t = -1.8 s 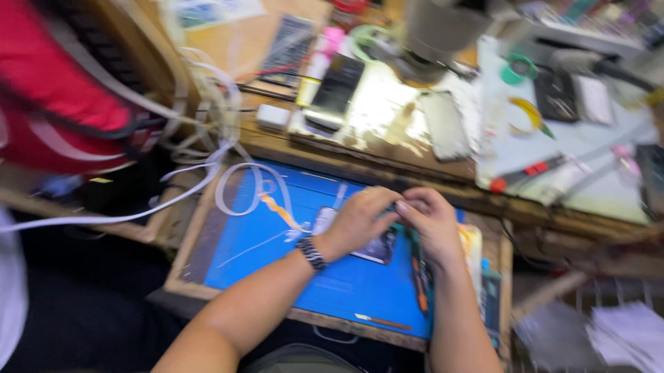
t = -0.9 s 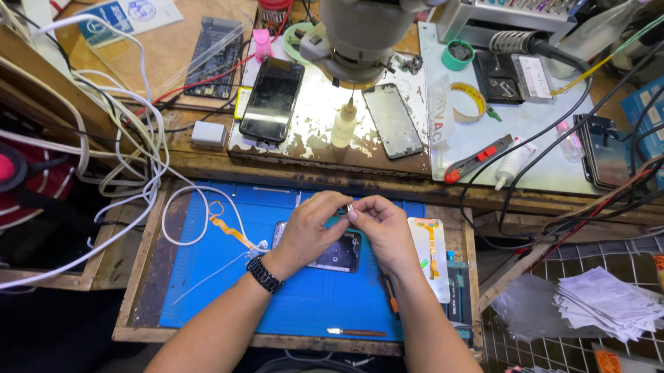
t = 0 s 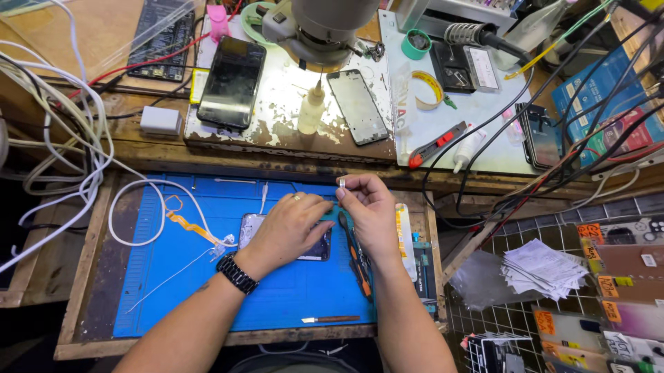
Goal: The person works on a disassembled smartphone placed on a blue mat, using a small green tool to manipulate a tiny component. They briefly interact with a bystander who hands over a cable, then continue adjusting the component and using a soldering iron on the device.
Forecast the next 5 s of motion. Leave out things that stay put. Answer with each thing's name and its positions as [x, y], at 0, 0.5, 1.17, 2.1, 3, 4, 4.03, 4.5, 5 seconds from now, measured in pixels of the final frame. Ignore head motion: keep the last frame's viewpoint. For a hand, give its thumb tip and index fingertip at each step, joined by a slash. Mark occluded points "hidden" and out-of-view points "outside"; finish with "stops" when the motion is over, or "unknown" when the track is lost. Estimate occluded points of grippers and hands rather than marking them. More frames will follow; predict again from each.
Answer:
tiny silver metal component: [341, 182] [349, 180] [339, 185] [321, 200] hidden [315, 198] stops
small green tool: [332, 212] hidden hidden [304, 215] [320, 220] [302, 208] stops
left hand: [329, 226]/[328, 207] outside/[306, 370] outside/[14, 338] [323, 217]/[322, 191] [320, 213]/[326, 189] [321, 209]/[325, 188] [321, 209]/[325, 188] [315, 208]/[319, 185] [315, 208]/[319, 185]
right hand: [342, 190]/[347, 181] [346, 188]/[352, 182] [337, 191]/[341, 185] [322, 208]/[326, 202] [325, 201]/[327, 195] [327, 198]/[326, 194] [327, 198]/[326, 194] [319, 200]/[323, 192] [319, 200]/[323, 191]

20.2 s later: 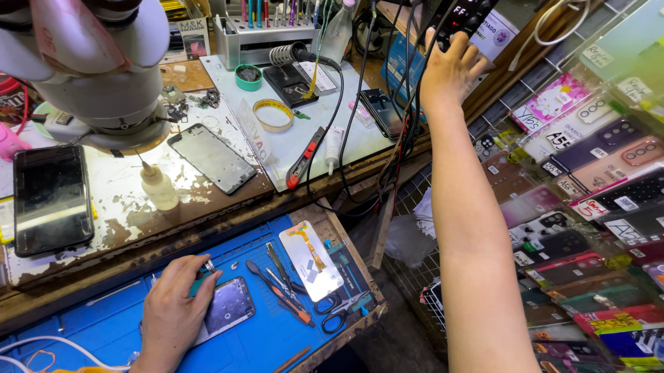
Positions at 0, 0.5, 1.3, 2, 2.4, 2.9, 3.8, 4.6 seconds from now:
tiny silver metal component: [209, 266] [211, 267] [210, 266] [212, 266] [212, 266] [215, 266] [198, 265] [194, 267]
left hand: [217, 275]/[206, 256] [219, 276]/[207, 258] [219, 275]/[207, 258] [220, 275]/[209, 258] [220, 276]/[209, 258] [220, 276]/[210, 260] [205, 276]/[194, 261] [200, 276]/[190, 259]
right hand: [441, 59]/[434, 28] [452, 83]/[452, 42] [451, 85]/[452, 37] [450, 85]/[451, 38] [449, 86]/[450, 41] [450, 87]/[452, 40] [459, 136]/[467, 120] [224, 276]/[217, 277]

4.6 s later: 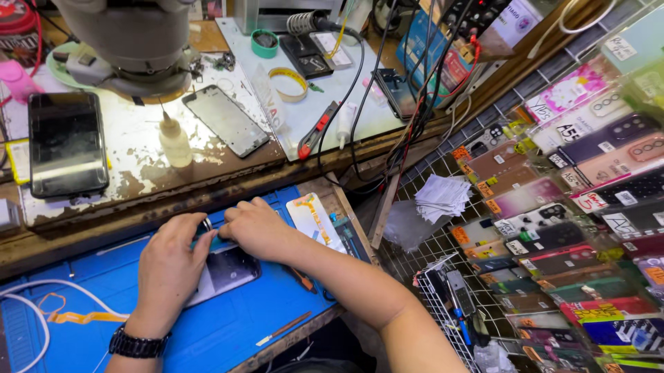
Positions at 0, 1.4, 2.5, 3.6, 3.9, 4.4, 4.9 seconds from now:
tiny silver metal component: [206, 224] [215, 226] [216, 223] [220, 223] hidden hidden hidden
left hand: [212, 232]/[203, 215] [221, 235]/[212, 219] [221, 234]/[214, 213] [226, 236]/[219, 214] stops
right hand: [232, 237]/[225, 238] [224, 225]/[220, 223] [225, 226]/[213, 221] [226, 226]/[219, 219] stops

